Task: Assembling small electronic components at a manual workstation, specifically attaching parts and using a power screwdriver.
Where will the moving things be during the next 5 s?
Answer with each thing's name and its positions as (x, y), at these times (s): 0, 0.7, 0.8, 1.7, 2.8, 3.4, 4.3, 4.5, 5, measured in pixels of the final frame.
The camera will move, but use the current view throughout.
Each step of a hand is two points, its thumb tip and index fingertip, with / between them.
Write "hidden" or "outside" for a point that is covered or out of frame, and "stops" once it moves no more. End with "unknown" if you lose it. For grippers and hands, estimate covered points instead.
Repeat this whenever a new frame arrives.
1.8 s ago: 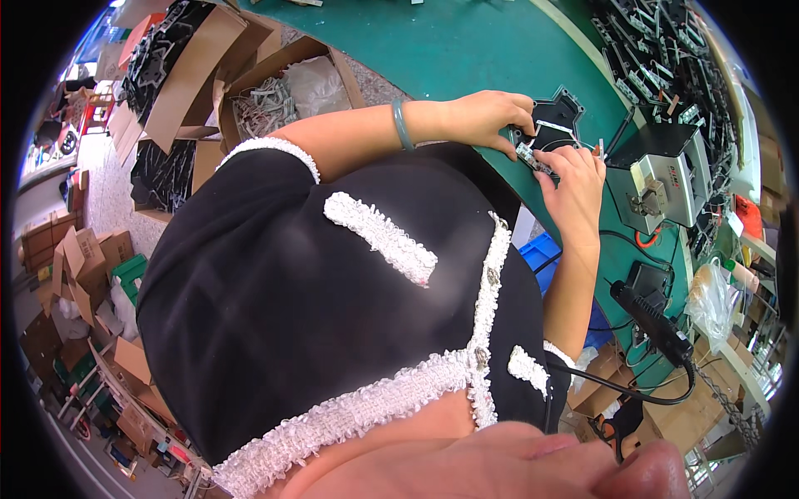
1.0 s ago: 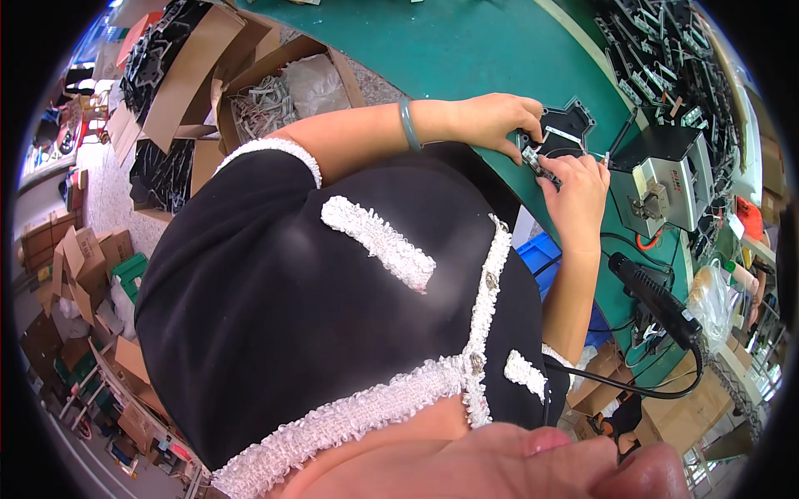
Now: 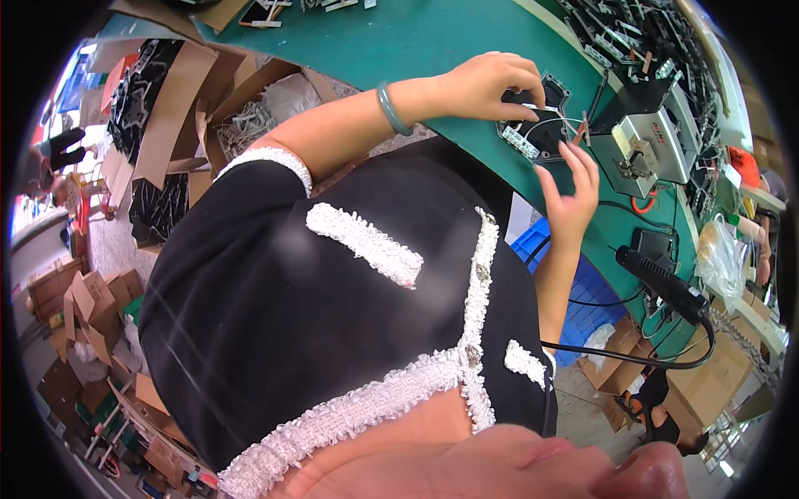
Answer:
black plastic housing: (539, 121) (539, 117) (541, 117) (538, 116) (538, 117) (541, 114) (543, 106) (544, 104) (547, 120)
black corded electric screwdriver: (663, 283) (728, 239) (734, 231) (633, 163) (716, 226) (623, 163) (580, 127) (579, 130) (668, 211)
left hand: (527, 124)/(533, 114) (518, 152)/(524, 148) (521, 154)/(525, 149) (522, 159)/(529, 152) (520, 157)/(525, 150) (506, 143)/(529, 125) (511, 148)/(532, 128) (512, 148)/(534, 128) (538, 112)/(547, 102)
right hand: (544, 169)/(562, 148) (718, 233)/(727, 212) (731, 219)/(733, 203) (657, 198)/(654, 130) (728, 266)/(730, 199) (666, 227)/(659, 127) (607, 180)/(587, 91) (608, 179)/(589, 93) (648, 200)/(667, 200)

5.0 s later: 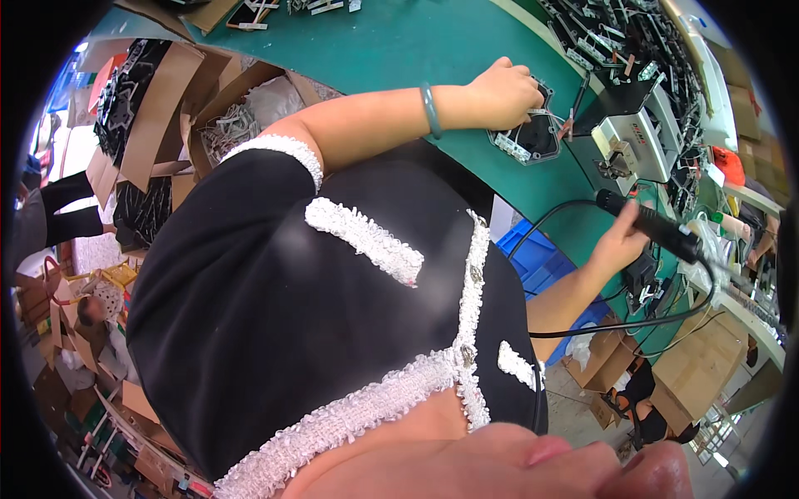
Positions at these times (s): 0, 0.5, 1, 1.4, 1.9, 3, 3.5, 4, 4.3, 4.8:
black plastic housing: (532, 127) (517, 134) (520, 130) (520, 127) (517, 125) (514, 125) (517, 125) (529, 140) stops
black corded electric screwdriver: (649, 225) (670, 246) (689, 200) (671, 203) (636, 191) (626, 182) (617, 170) (688, 205) (646, 199) (619, 172)
white circuit strips with wires: (531, 130) (532, 142) (525, 150) (526, 150) (522, 154) (519, 155) (519, 155) (523, 161) stops
left hand: (523, 120)/(533, 109) (500, 151)/(535, 151) (512, 158)/(530, 149) (518, 156)/(524, 147) (514, 161)/(518, 151) (514, 164)/(517, 154) (515, 164)/(520, 155) (507, 162)/(519, 147) (513, 164)/(515, 149) (514, 166)/(513, 153)
right hand: (632, 208)/(651, 208) (674, 243)/(692, 218) (705, 216)/(712, 181) (690, 233)/(694, 177) (656, 222)/(663, 153) (635, 209)/(642, 141) (627, 202)/(630, 132) (700, 223)/(702, 180) (666, 240)/(670, 160) (636, 202)/(630, 126)

